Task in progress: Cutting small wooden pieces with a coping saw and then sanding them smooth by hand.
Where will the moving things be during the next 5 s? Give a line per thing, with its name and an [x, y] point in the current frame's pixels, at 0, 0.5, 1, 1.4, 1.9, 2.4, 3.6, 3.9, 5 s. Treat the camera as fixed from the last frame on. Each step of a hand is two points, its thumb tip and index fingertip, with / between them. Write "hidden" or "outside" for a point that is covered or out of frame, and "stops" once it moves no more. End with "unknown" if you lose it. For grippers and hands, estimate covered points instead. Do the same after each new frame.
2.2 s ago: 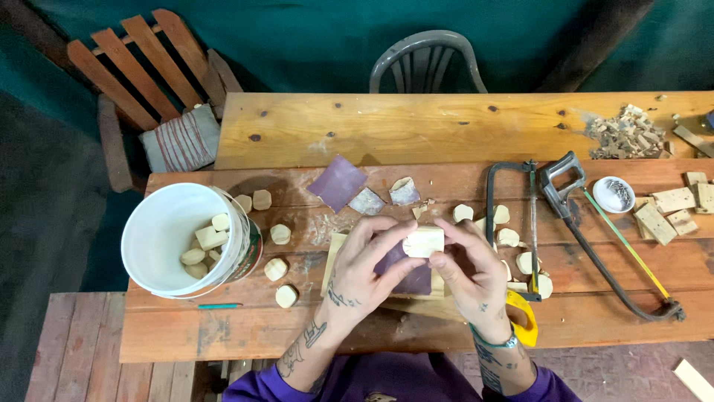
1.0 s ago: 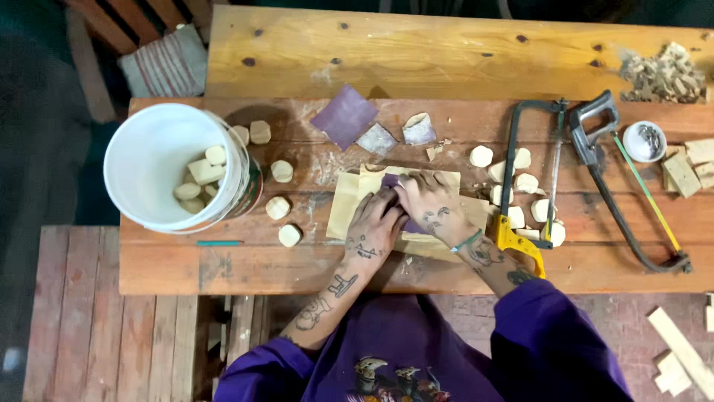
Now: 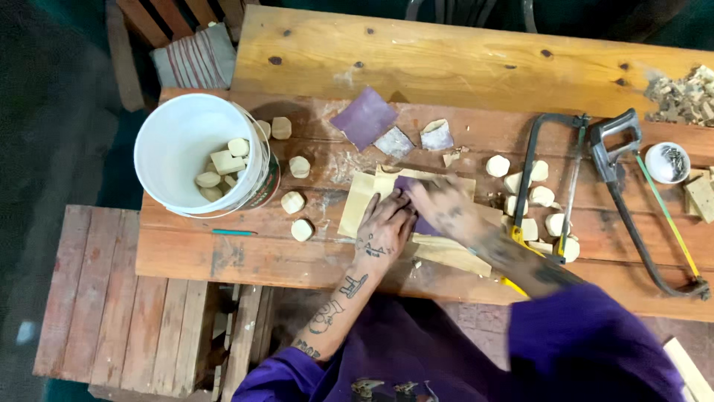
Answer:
right hand: [414, 193]/[419, 186] [412, 194]/[419, 189] [413, 196]/[420, 191] [419, 206]/[425, 196] [400, 177]/[404, 170] [421, 203]/[422, 192] [400, 181]/[402, 167] [394, 175]/[400, 169] [427, 205]/[422, 193]

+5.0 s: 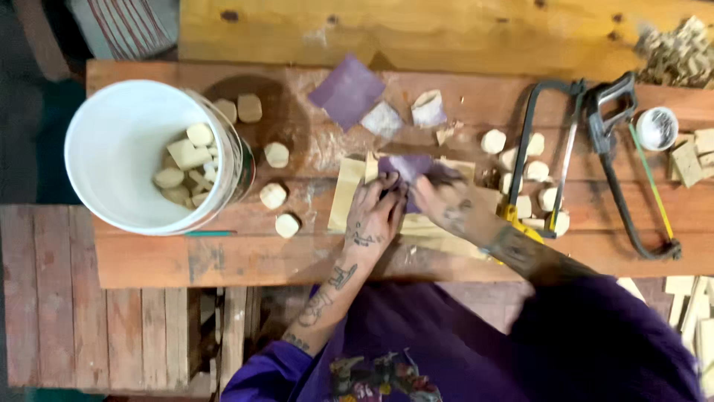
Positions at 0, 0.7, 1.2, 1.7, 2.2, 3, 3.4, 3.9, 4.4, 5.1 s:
small rounded wooden piece: hidden hidden [466, 236] [513, 252] [540, 243] [618, 212] [567, 215] [470, 209] [465, 224] [628, 280]
purple sandpaper sheet with torn edge: [407, 181] [409, 193] [401, 188] [382, 182] [397, 181] [421, 191] [415, 190] stops
left hand: [405, 203]/[403, 197] [403, 202]/[403, 197] [396, 198]/[388, 176] [357, 186]/[331, 172] [384, 194]/[364, 164] [406, 188]/[380, 156] [464, 205]/[472, 185] [455, 216]/[469, 186] [446, 232]/[458, 197] [646, 290]/[655, 264]
right hand: [421, 195]/[415, 183] [390, 164]/[397, 156] [473, 231]/[474, 221] [527, 240]/[518, 243] [553, 234]/[546, 237] [629, 226]/[630, 193] [577, 231]/[574, 204] [462, 222]/[482, 206] [465, 241]/[485, 219] [643, 286]/[628, 274]

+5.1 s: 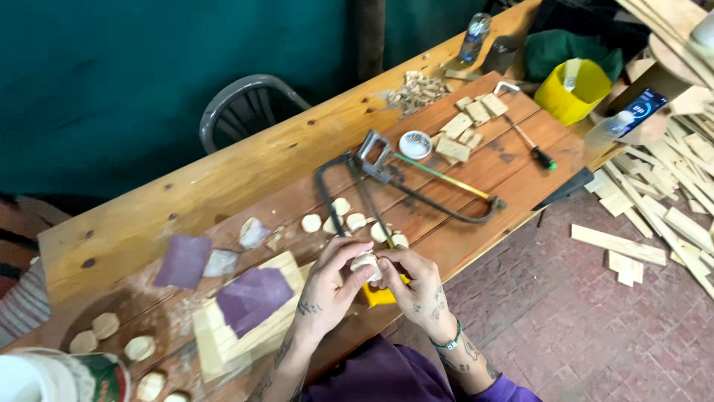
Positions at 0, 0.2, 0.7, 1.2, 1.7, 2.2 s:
small rounded wooden piece: [366, 266] [397, 249] [388, 240] [309, 254] [216, 288] [199, 303]
left hand: [370, 267]/[371, 245] [399, 257]/[393, 244] [380, 257]/[376, 240] [290, 268]/[288, 250] [196, 311]/[190, 283] [186, 311]/[186, 295]
right hand: [381, 262]/[374, 260] [409, 258]/[404, 240] [398, 235]/[388, 222] [319, 251]/[306, 232] [233, 292]/[226, 272] [212, 304]/[209, 284]

